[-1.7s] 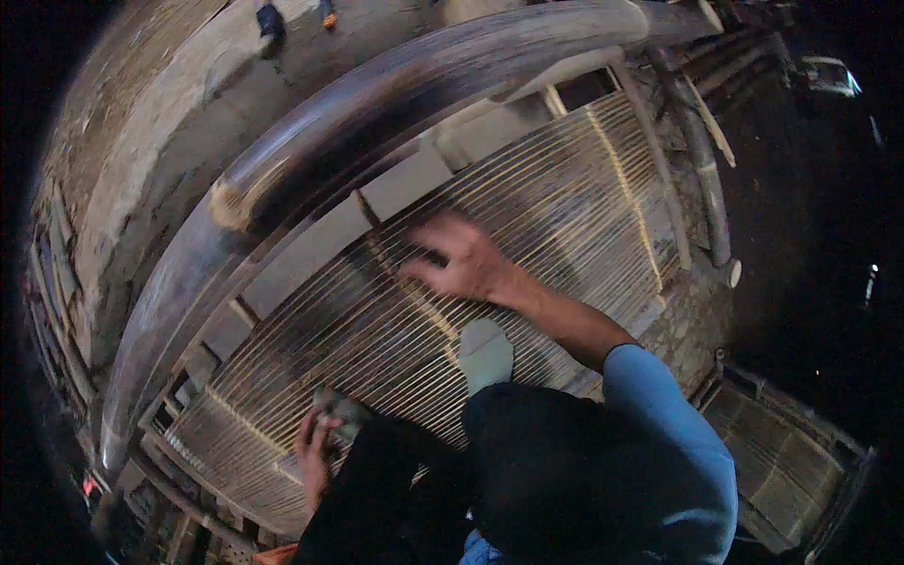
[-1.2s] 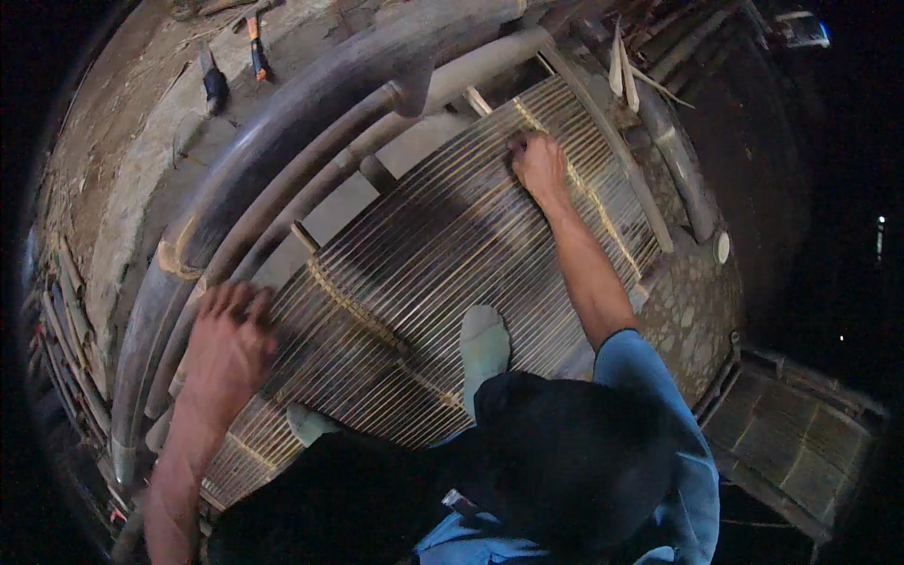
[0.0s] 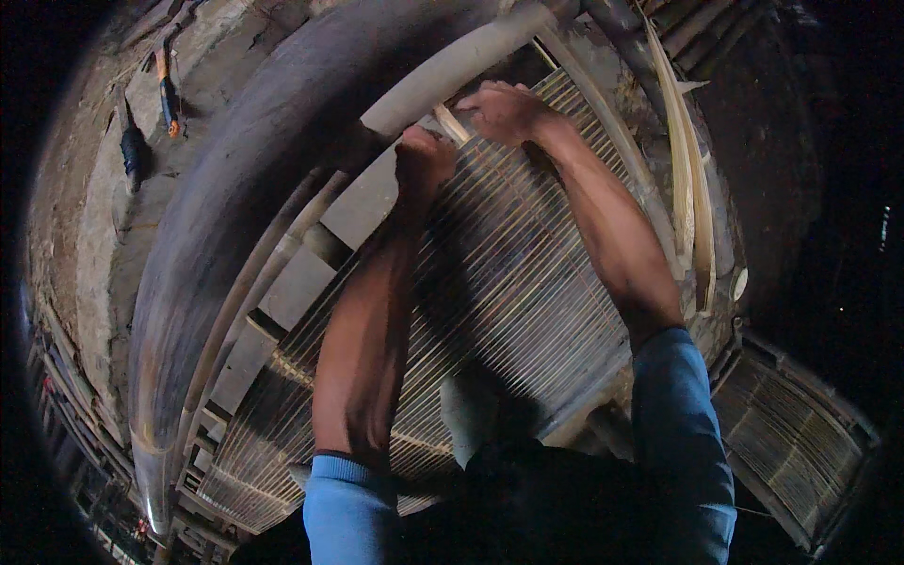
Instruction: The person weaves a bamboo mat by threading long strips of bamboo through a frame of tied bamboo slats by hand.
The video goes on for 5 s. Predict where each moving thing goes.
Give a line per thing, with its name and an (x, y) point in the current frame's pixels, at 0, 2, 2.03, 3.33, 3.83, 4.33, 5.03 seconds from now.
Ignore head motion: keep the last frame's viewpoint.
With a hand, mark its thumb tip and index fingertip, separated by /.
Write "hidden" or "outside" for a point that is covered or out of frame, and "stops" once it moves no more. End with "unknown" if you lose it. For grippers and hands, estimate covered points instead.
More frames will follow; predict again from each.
thin red string: (463, 144) (484, 143) (475, 142) (508, 152) (495, 151) (495, 144) (495, 138)
left hand: (437, 141)/(430, 148) (464, 149)/(469, 159) (460, 150)/(466, 160) (503, 158)/(508, 147) (485, 149)/(498, 152) (486, 132)/(487, 128) (488, 141)/(474, 115)
right hand: (474, 115)/(463, 109) (545, 105)/(533, 118) (538, 114)/(526, 128) (518, 157)/(507, 129) (512, 157)/(505, 143) (512, 137)/(505, 132) (495, 141)/(498, 134)

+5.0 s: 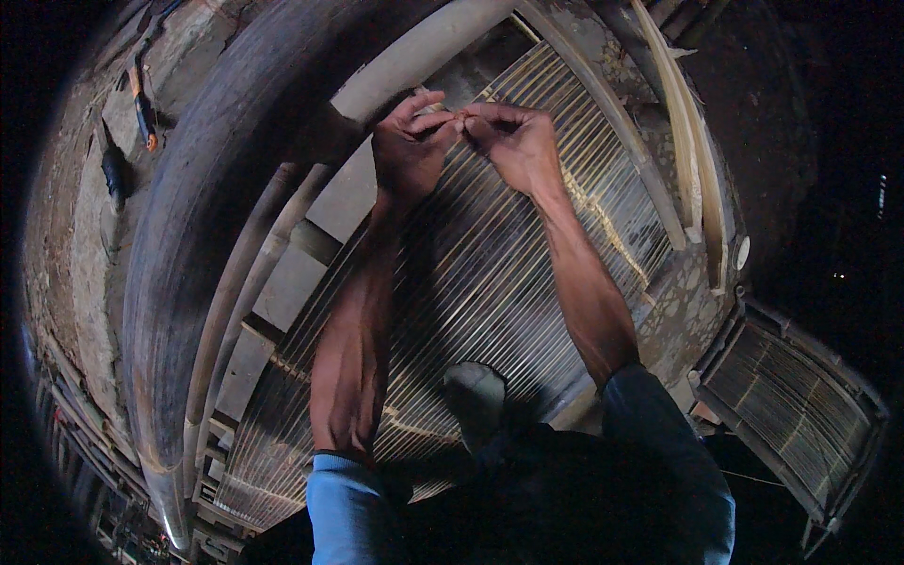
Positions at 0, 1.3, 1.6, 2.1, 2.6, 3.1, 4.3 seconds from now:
thin red string: (460, 119) (457, 123) (472, 131) (464, 155) (482, 157) (526, 177) (435, 138)
left hand: (453, 123)/(435, 98) (451, 122)/(446, 119) (458, 136)/(456, 129) (450, 170)/(456, 172) (417, 145)/(400, 129) (429, 112)/(437, 116) (446, 138)/(437, 153)
right hand: (461, 122)/(463, 114) (472, 99)/(465, 102) (487, 104)/(481, 108) (478, 160)/(477, 158) (501, 174)/(509, 168) (572, 204)/(589, 187) (501, 101)/(495, 115)

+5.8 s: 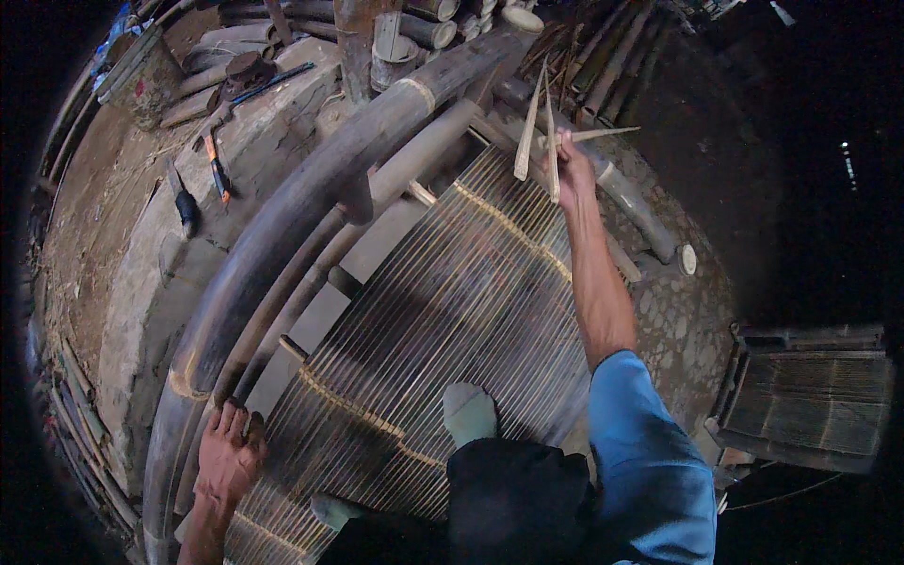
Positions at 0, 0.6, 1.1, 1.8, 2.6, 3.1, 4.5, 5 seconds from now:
long bamboo strip: (586, 136) (405, 364) (334, 435) (281, 454) (267, 452) (275, 430) (321, 393) (324, 369)
left hand: (256, 444)/(255, 423) (308, 439)/(288, 423) (342, 447)/(331, 422) (239, 517)/(222, 514) (231, 515)/(215, 511) (255, 474)/(231, 465) (255, 487)/(245, 480) (251, 492)/(242, 489)
right hand: (566, 133)/(554, 132) (417, 356)/(410, 345) (387, 488)/(369, 474) (365, 356)/(364, 350) (336, 350)/(343, 343) (336, 366)/(326, 345) (449, 203)/(439, 184) (424, 203)/(432, 181)

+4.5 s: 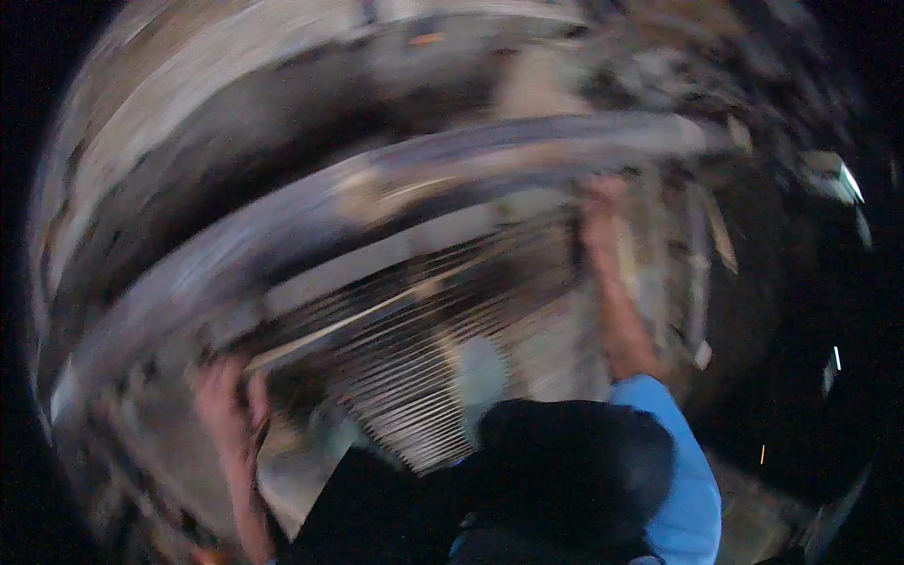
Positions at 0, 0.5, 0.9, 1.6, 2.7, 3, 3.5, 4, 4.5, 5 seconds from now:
long bamboo strip: (403, 297) (436, 276) (419, 265) (140, 352) stops
thin red string: hidden hidden hidden hidden hidden hidden hidden (229, 460) (192, 442) hidden
left hand: (250, 375)/(241, 360) (234, 376)/(223, 367) (260, 355)/(253, 342) (213, 401)/(212, 398) outside outside (218, 505)/(204, 500) unknown
right hand: (591, 198)/(593, 178) (588, 188)/(599, 175) (584, 192)/(600, 181) (264, 346)/(244, 304) (232, 270)/(205, 183) (226, 280)/(200, 176) (181, 432)/(160, 420) (136, 371)/(130, 348) (126, 367)/(122, 351) unknown

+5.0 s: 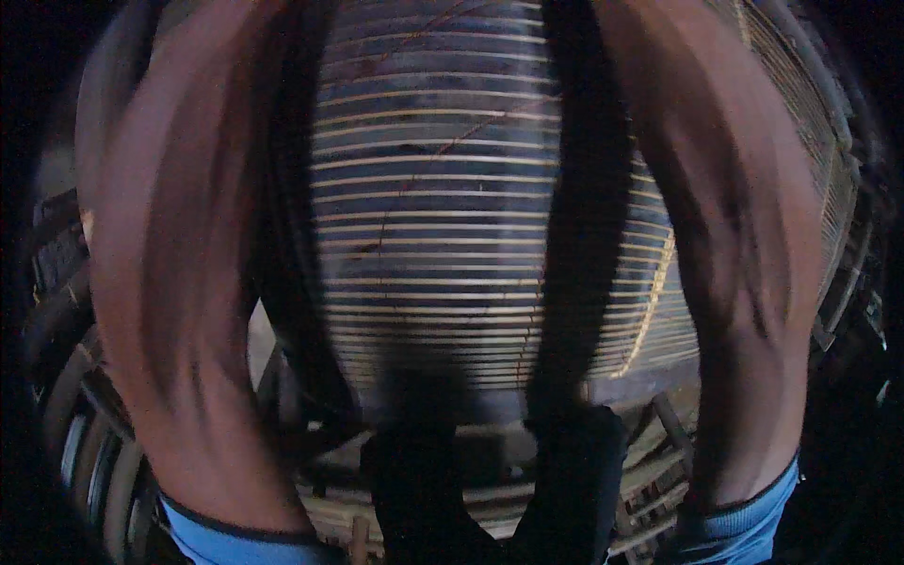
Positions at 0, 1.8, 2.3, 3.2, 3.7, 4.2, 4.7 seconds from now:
long bamboo strip: (770, 32) (770, 32) (770, 32) (770, 32) (770, 32) (734, 45) (724, 40)
thin red string: hidden (395, 320) outside stops

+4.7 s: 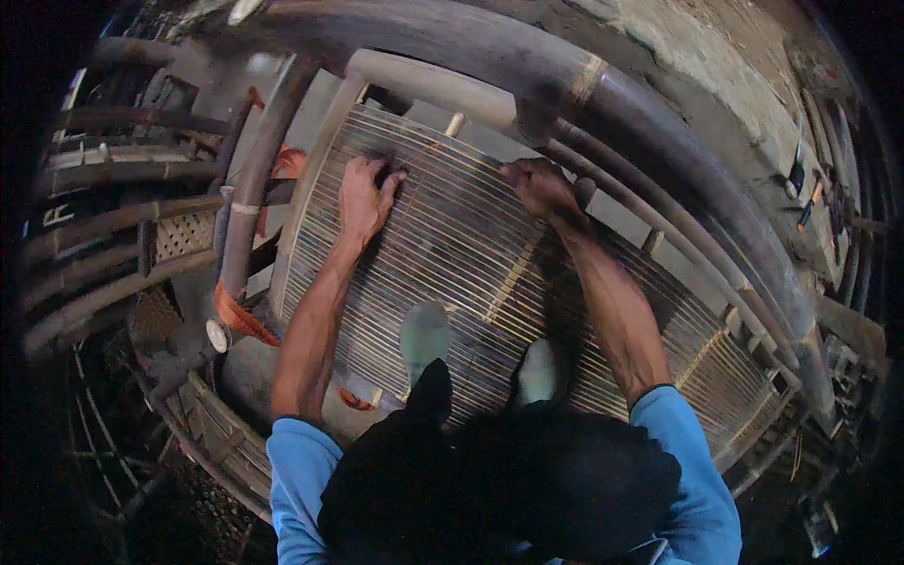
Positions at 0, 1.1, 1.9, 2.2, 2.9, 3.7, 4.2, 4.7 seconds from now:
long bamboo strip: (586, 219) (570, 208) (562, 204) stops
thin red string: (412, 191) (412, 191) (412, 191) (394, 168) (258, 143) (437, 144) (444, 143) (423, 140)
left hand: (399, 177)/(388, 167) (447, 166)/(427, 130) (388, 157)/(377, 137) (386, 168)/(380, 161) (162, 139)/(176, 122) (440, 118)/(437, 113) (454, 127)/(450, 126) (419, 110)/(410, 96)
right hand: (503, 167)/(509, 170) (645, 285)/(661, 278) (643, 257)/(657, 249) (570, 200)/(578, 185) (468, 144)/(471, 145) (467, 135)/(477, 146) (460, 132)/(469, 134) (473, 156)/(475, 154)

